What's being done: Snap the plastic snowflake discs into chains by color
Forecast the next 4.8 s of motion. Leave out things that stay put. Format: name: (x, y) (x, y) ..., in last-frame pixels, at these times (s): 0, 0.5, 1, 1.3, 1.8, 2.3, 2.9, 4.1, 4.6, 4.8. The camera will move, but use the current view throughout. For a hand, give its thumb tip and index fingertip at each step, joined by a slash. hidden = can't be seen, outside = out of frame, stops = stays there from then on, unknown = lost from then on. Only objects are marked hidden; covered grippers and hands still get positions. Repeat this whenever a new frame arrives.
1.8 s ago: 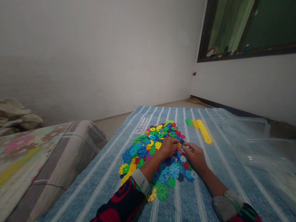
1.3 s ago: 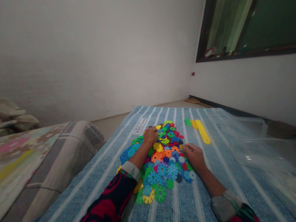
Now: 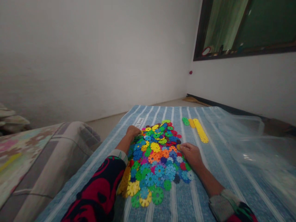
small golden-yellow snowflake disc: (179, 147) (178, 147) (173, 148) (172, 150) (173, 150) (172, 153) (181, 143) (193, 124) stops
small golden-yellow snowflake disc: (142, 133) (153, 139) (171, 152) (171, 153) (172, 153) (171, 155) (181, 143) (193, 125) (193, 127) (194, 127)
left hand: (142, 126)/(139, 124) (152, 139)/(151, 141) (168, 151)/(167, 154) (170, 154)/(168, 157) (170, 154)/(171, 157) (172, 156)/(173, 161) (169, 153)/(170, 158) (167, 154)/(167, 160) (167, 154)/(167, 161) (165, 153)/(165, 158)
right hand: (180, 147)/(179, 149) (179, 146)/(178, 149) (174, 150)/(172, 151) (173, 151)/(172, 152) (173, 151)/(173, 152) (172, 153)/(173, 154) (183, 142)/(182, 145) (195, 126)/(194, 125) (186, 130)/(185, 130) (177, 139)/(176, 141)

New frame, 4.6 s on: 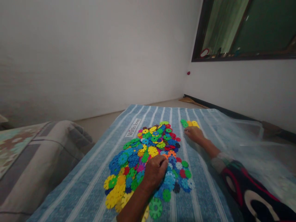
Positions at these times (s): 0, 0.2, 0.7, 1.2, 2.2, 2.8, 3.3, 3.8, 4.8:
small golden-yellow snowflake disc: hidden hidden hidden hidden hidden hidden hidden (151, 152) (167, 161)
left hand: (166, 160)/(167, 167) (164, 158)/(164, 164) (140, 153)/(142, 157) (140, 154)/(141, 154) (141, 155)/(141, 152) (143, 154)/(140, 155) (142, 150)/(140, 154) (149, 148)/(148, 157) (167, 158)/(168, 167)
right hand: (185, 132)/(184, 133) (176, 142)/(175, 144) (182, 153)/(179, 155) (181, 154)/(179, 156) (181, 154)/(180, 156) (181, 154)/(179, 157) (181, 154)/(179, 157) (181, 152)/(178, 154) (169, 159)/(166, 161)

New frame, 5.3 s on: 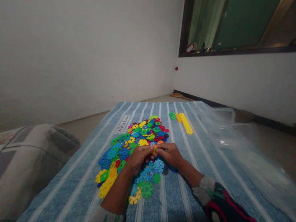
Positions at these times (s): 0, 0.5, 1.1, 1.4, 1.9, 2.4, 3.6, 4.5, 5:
small golden-yellow snowflake disc: (154, 150) (154, 148) (179, 124) (180, 121) (179, 121) stops
left hand: (155, 147)/(157, 155) (155, 150)/(154, 155) (149, 144)/(149, 149) (149, 145)/(149, 151) (149, 146)/(149, 152) (149, 147)/(150, 152) (136, 142)/(137, 146) (123, 148)/(121, 144) (123, 147)/(122, 144)
right hand: (157, 150)/(155, 155) (156, 152)/(153, 154) (179, 124)/(179, 125) (182, 120)/(182, 121) (183, 119)/(183, 119) (180, 122)/(182, 120) (166, 134)/(167, 134) (166, 145)/(165, 144) (166, 146)/(165, 145)

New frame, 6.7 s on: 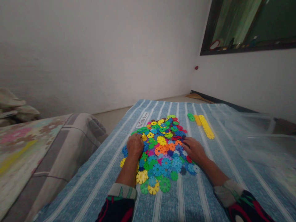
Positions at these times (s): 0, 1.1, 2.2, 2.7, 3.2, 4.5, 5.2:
small bunch of golden-yellow snowflake discs: (144, 138) (144, 138) hidden (145, 139) (145, 139) (155, 136) (169, 144)
left hand: (141, 138)/(142, 139) (142, 138)/(143, 138) (145, 139)/(144, 138) (145, 141)/(144, 141) (143, 140)/(144, 141) (154, 135)/(154, 139) (167, 143)/(165, 145)

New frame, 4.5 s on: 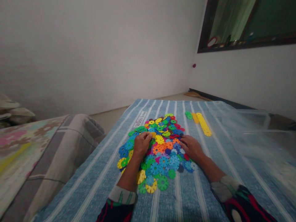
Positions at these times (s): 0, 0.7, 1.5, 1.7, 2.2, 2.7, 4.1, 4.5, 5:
small bunch of golden-yellow snowflake discs: (153, 135) (166, 143) (171, 144) stops
left hand: (151, 135)/(152, 138) (164, 142)/(162, 144) (171, 146)/(170, 148) stops
right hand: (181, 143)/(179, 141) (176, 142)/(174, 142) (171, 147)/(169, 144) (171, 148)/(169, 146) (171, 148)/(169, 147) stops

